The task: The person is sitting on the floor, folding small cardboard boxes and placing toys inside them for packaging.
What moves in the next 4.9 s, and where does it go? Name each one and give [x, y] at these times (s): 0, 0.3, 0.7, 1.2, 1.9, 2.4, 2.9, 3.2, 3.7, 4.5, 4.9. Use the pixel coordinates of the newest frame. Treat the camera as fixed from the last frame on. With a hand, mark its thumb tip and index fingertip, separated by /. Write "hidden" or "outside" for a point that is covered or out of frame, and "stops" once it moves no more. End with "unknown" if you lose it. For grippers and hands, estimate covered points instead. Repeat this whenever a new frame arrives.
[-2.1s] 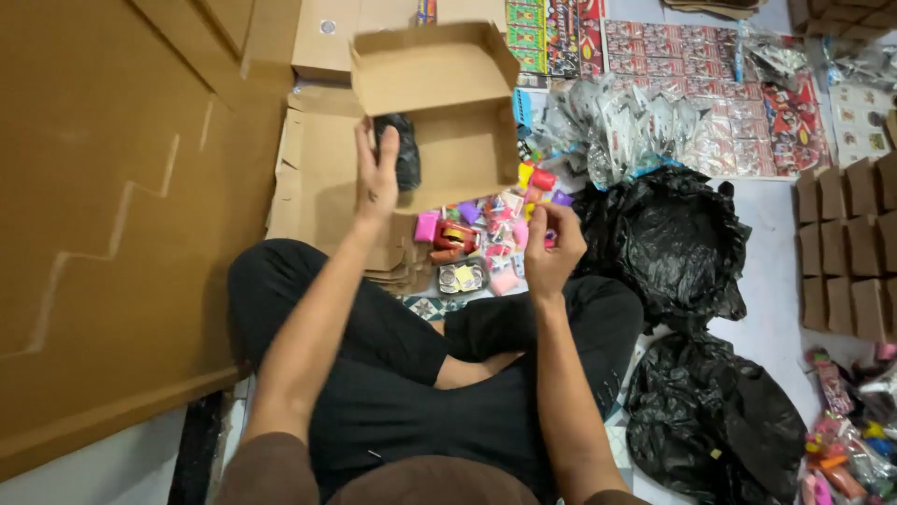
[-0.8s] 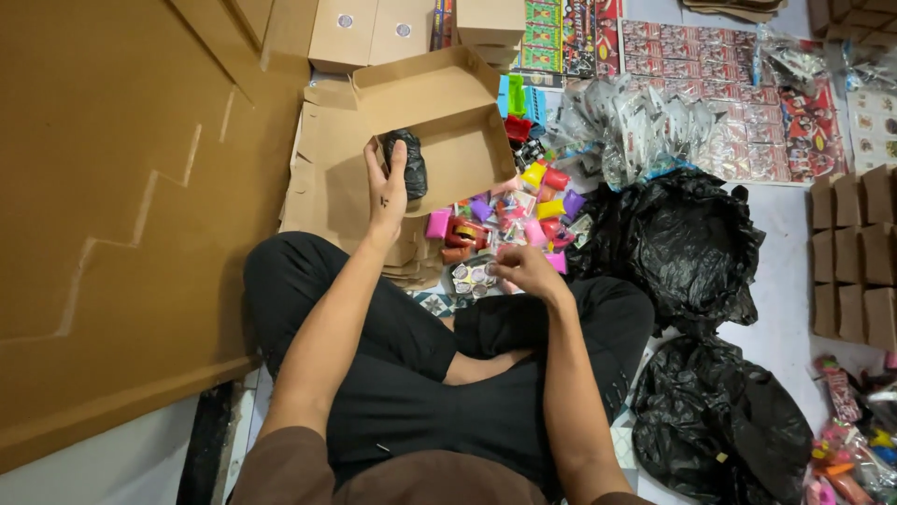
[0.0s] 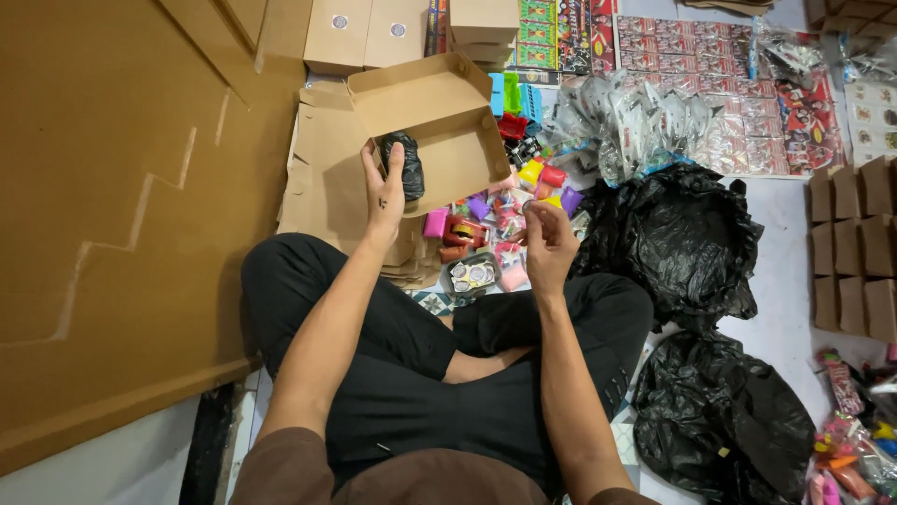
brown cardboard box with round logo: [429, 133] [428, 135] [453, 145] [460, 148] [468, 151] [479, 155] [484, 157] stops
black plastic-wrapped bundle: [404, 166] [405, 166] [420, 175] [425, 175] [433, 181] [439, 185] stops
small round logo sticker: [528, 208] [531, 209] [530, 209] [522, 205] [515, 194] [513, 191] [516, 177] [513, 175] [494, 188] [468, 197] [476, 196]
left hand: [398, 140]/[373, 133] [403, 140]/[376, 133] [429, 154]/[403, 139] [436, 156]/[408, 138] [445, 160]/[419, 141] [449, 163]/[425, 142] [451, 167]/[427, 145] [452, 168]/[429, 145] [444, 168]/[430, 146] [435, 166]/[431, 148] [435, 166]/[430, 148]
right hand: [526, 215]/[532, 206] [532, 215]/[536, 207] [524, 219]/[532, 197] [515, 214]/[525, 197] [501, 200]/[514, 175] [500, 204]/[502, 173] [528, 186]/[523, 158] [513, 187]/[529, 154] [497, 197]/[500, 162] [474, 200]/[475, 192] [480, 195]/[467, 188]

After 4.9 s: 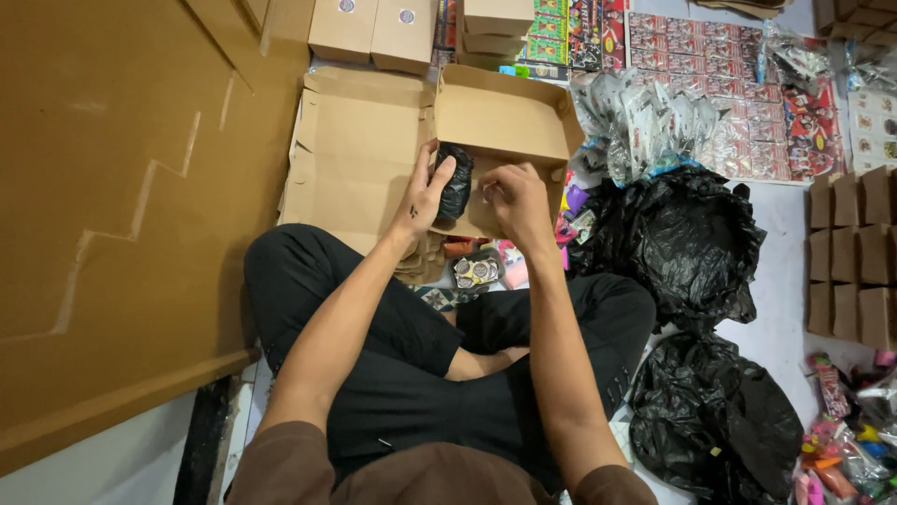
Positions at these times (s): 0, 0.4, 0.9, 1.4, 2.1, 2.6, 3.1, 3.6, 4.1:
brown cardboard box with round logo: [502, 151] [502, 150] [508, 150] [508, 150] [517, 158] [518, 161] [505, 170] [503, 176] [500, 177]
black plastic-wrapped bundle: [453, 182] [455, 182] [457, 188] [456, 187] [462, 195] [462, 198] [456, 198] [472, 215] [474, 212]
left hand: [450, 160]/[444, 141] [452, 159]/[445, 139] [453, 163]/[446, 137] [456, 163]/[447, 138] [466, 170]/[457, 144] [465, 172]/[456, 148] [459, 176]/[440, 158] [451, 157]/[438, 156] [474, 192]/[435, 157]
right hand: [493, 191]/[481, 183] [499, 200]/[506, 196] [516, 198]/[501, 184] [535, 201]/[532, 196] [486, 201]/[501, 194] [491, 202]/[489, 191] [572, 188]/[574, 173] [544, 207]/[560, 177] [549, 205]/[556, 182]

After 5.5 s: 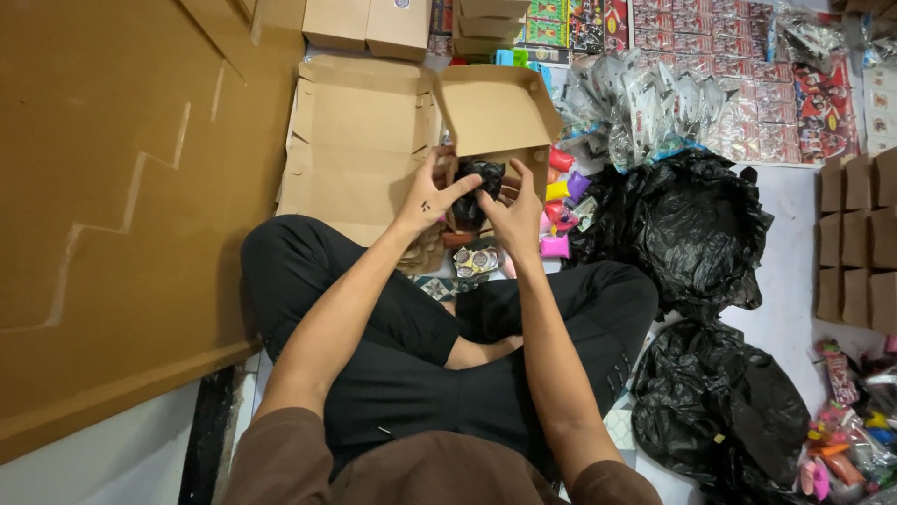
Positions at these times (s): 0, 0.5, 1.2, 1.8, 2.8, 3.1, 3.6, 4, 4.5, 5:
brown cardboard box with round logo: [493, 144] [486, 146] [488, 138] [504, 149] [505, 181] [513, 180] [498, 170] [512, 164] stops
black plastic-wrapped bundle: [476, 192] [501, 182] [456, 179] [452, 183] [456, 184] [470, 187] hidden hidden hidden hidden
left hand: [483, 175]/[462, 146] [459, 145]/[435, 140] [449, 145]/[430, 139] [479, 161]/[446, 140] [434, 151]/[450, 131] [441, 175]/[451, 130] [425, 150]/[433, 138] [441, 164]/[452, 130] [461, 168]/[454, 136] [465, 183]/[469, 164]
right hand: [476, 195]/[513, 161] [493, 194]/[536, 150] [444, 193]/[467, 160] [570, 156]/[601, 139] [556, 190]/[559, 171] [565, 189]/[569, 166] [539, 209]/[559, 158] [556, 191]/[569, 153] [556, 189]/[569, 151] [572, 187]/[567, 156]

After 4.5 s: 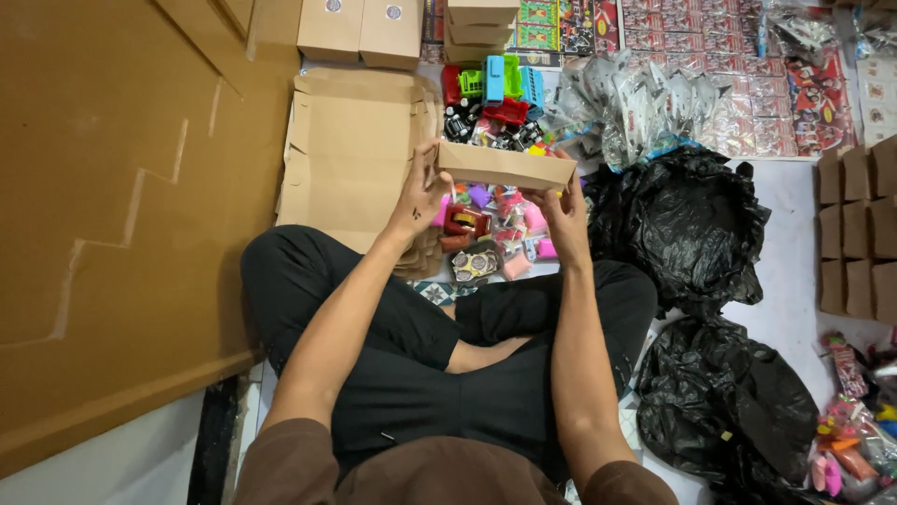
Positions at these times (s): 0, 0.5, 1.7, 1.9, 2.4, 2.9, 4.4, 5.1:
brown cardboard box with round logo: [505, 167] [510, 164] [382, 138] [385, 145] stops
left hand: [454, 171]/[447, 139] [460, 185]/[463, 166] [381, 162]/[337, 181] [407, 199]/[355, 191] [469, 222]/[473, 211] [472, 218]/[474, 214] stops
right hand: [551, 188]/[564, 150] [568, 186]/[562, 155] [492, 208]/[495, 197] [482, 211]/[481, 201] [483, 217]/[481, 213] [484, 218]/[485, 215] [490, 218]/[493, 204] [489, 219]/[491, 206]

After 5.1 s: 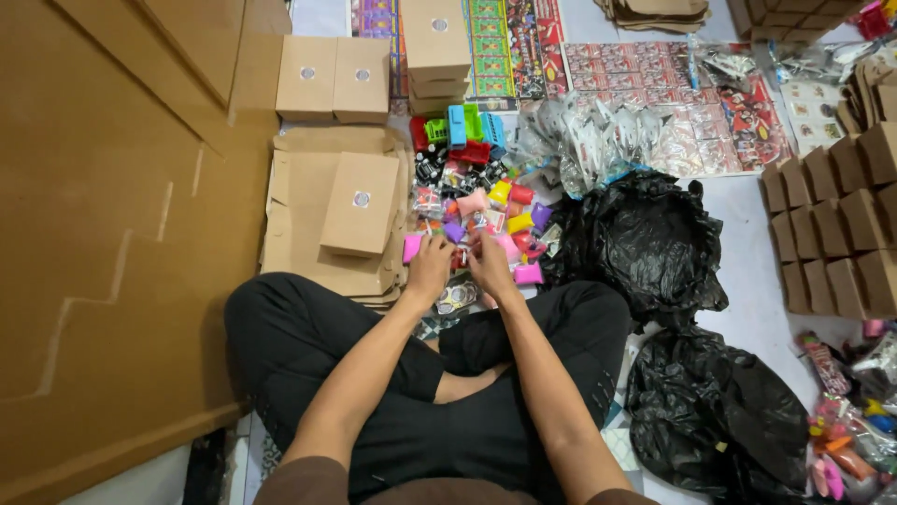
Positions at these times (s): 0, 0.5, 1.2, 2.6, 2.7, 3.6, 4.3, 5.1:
brown cardboard box with round logo: [360, 203] [360, 203] [360, 203] [360, 203] [352, 198] [455, 192] [474, 204] [476, 198]
left hand: [451, 254]/[453, 253] [460, 251]/[458, 238] [458, 235]/[458, 232] [404, 210]/[385, 181] [383, 223]/[347, 182] [444, 241]/[439, 188] [465, 236]/[469, 222] [469, 233]/[486, 218]
right hand: [467, 257]/[468, 245] [474, 245]/[479, 233] [469, 234]/[478, 215] [478, 230]/[479, 232] [478, 228]/[479, 230] [465, 231]/[465, 234] [484, 224]/[485, 224] [489, 223]/[492, 222]

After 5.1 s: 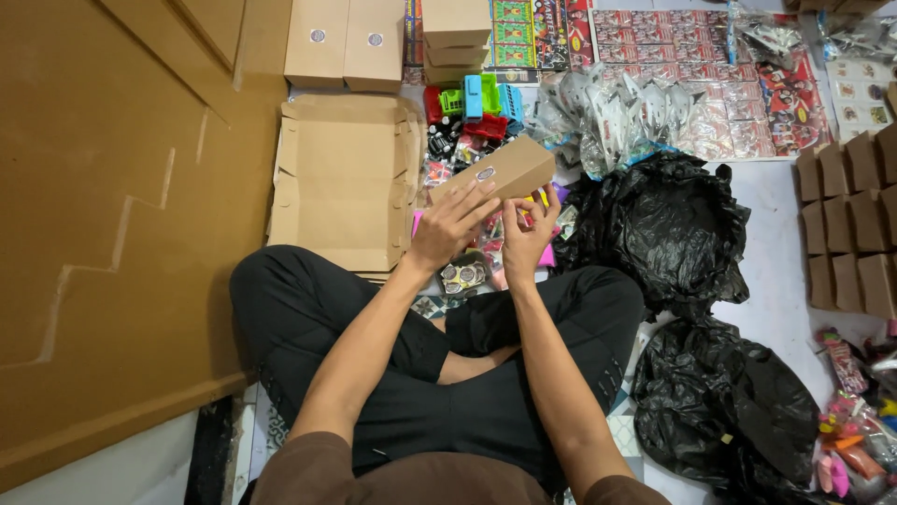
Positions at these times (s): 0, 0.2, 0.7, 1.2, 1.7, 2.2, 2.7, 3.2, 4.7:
brown cardboard box with round logo: [492, 177] [492, 176] [492, 172] [496, 174] [503, 185] [476, 149] [484, 23] outside [443, 5]
left hand: [483, 214]/[502, 199] [482, 214]/[501, 200] [480, 214]/[499, 198] [486, 216]/[505, 198] [507, 243]/[508, 200] [460, 180]/[433, 152] [482, 87]/[444, 45] [487, 21]/outside [350, 157]/[352, 149]
right hand: [505, 203]/[508, 203] [507, 203]/[511, 202] [508, 200]/[526, 203] [515, 201]/[521, 200] [529, 197]/[552, 196] [505, 190]/[515, 169] [494, 88]/[526, 66] [495, 33]/[531, 3] [390, 189]/[398, 187]

